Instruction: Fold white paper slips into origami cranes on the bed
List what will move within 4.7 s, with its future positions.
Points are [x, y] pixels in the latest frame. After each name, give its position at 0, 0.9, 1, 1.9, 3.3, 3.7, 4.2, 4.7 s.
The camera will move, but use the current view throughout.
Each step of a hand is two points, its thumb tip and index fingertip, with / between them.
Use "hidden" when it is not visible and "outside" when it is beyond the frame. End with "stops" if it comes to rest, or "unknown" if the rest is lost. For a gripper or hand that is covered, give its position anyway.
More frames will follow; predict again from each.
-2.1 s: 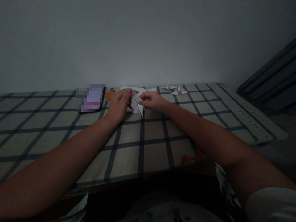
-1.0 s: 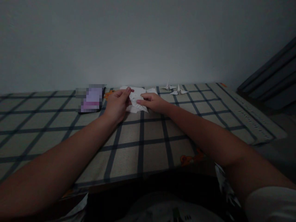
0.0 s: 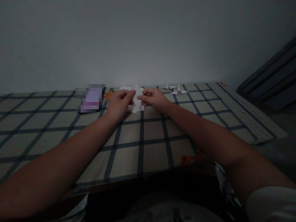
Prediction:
white folded origami paper: [137, 97] [138, 91] [138, 92] [137, 91] [139, 100] [139, 95] [138, 97] [137, 99]
left hand: [136, 91]/[135, 96] [140, 95]/[136, 101] [140, 95]/[136, 100] [142, 99]/[138, 99] unknown
right hand: [135, 96]/[142, 99] [138, 96]/[142, 94] [138, 96]/[142, 94] [139, 98]/[140, 93] [137, 94]/[140, 96] [139, 93]/[145, 95] [139, 98]/[136, 88] [138, 102]/[137, 97]

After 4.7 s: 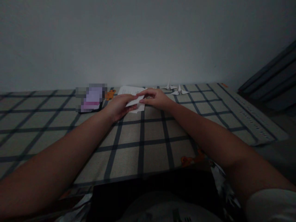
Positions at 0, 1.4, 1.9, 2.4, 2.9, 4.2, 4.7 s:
white folded origami paper: [137, 99] [141, 95] [141, 95] [140, 93] [141, 94] stops
left hand: [139, 98]/[136, 97] [140, 97]/[139, 101] [141, 99]/[139, 103] [140, 97]/[137, 101] [142, 98]/[139, 101] [144, 99]/[143, 103] [143, 100]/[142, 104]
right hand: [139, 102]/[137, 98] [141, 95]/[143, 94] [141, 96]/[144, 93] [139, 93]/[143, 94] [140, 95]/[144, 97] [141, 93]/[144, 94] [142, 93]/[143, 94]

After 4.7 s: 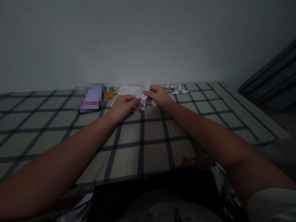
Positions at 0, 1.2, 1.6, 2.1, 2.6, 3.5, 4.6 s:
left hand: [143, 99]/[142, 104] [141, 101]/[142, 105] [138, 99]/[138, 102] [137, 93]/[136, 97] [136, 92]/[135, 96] [135, 91]/[135, 96] [139, 93]/[136, 98]
right hand: [141, 92]/[143, 94] [143, 91]/[145, 93] [142, 90]/[147, 93] [144, 87]/[148, 90] [142, 87]/[147, 91] [144, 85]/[149, 90] [139, 98]/[143, 96]

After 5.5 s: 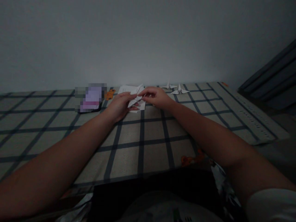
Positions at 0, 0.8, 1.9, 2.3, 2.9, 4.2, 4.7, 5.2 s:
left hand: [138, 97]/[135, 98] [141, 99]/[136, 101] [142, 102]/[142, 100] [143, 100]/[141, 99] [142, 101]/[141, 99] [140, 100]/[139, 102] unknown
right hand: [141, 99]/[138, 97] [139, 102]/[138, 101] [142, 99]/[142, 99] [141, 97]/[143, 91] [141, 96]/[141, 88] [139, 96]/[143, 98] stops

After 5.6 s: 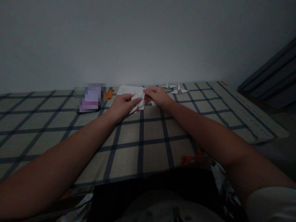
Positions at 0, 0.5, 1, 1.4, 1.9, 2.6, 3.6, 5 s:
left hand: [143, 100]/[140, 102] [141, 99]/[139, 102] [139, 98]/[137, 101] [141, 99]/[139, 101] [142, 102]/[140, 103] [139, 98]/[137, 100] [139, 97]/[136, 103] [139, 97]/[134, 102]
right hand: [141, 90]/[145, 98] [139, 95]/[143, 98] [139, 95]/[143, 99] [139, 96]/[143, 99] [141, 94]/[144, 99] [139, 96]/[144, 100] [138, 100]/[144, 102] [138, 100]/[143, 104]

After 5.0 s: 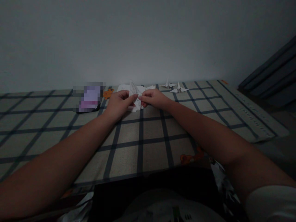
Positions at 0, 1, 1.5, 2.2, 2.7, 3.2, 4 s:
left hand: [138, 96]/[134, 102] [138, 96]/[135, 99] [136, 91]/[131, 98] [136, 92]/[130, 91] [138, 94]/[138, 95] [138, 93]/[137, 94] [135, 93]/[133, 87]
right hand: [137, 99]/[142, 103] [137, 100]/[143, 103] [137, 101]/[144, 103] [139, 95]/[144, 93] [138, 97]/[143, 96] [140, 94]/[137, 94] [140, 99]/[135, 96]

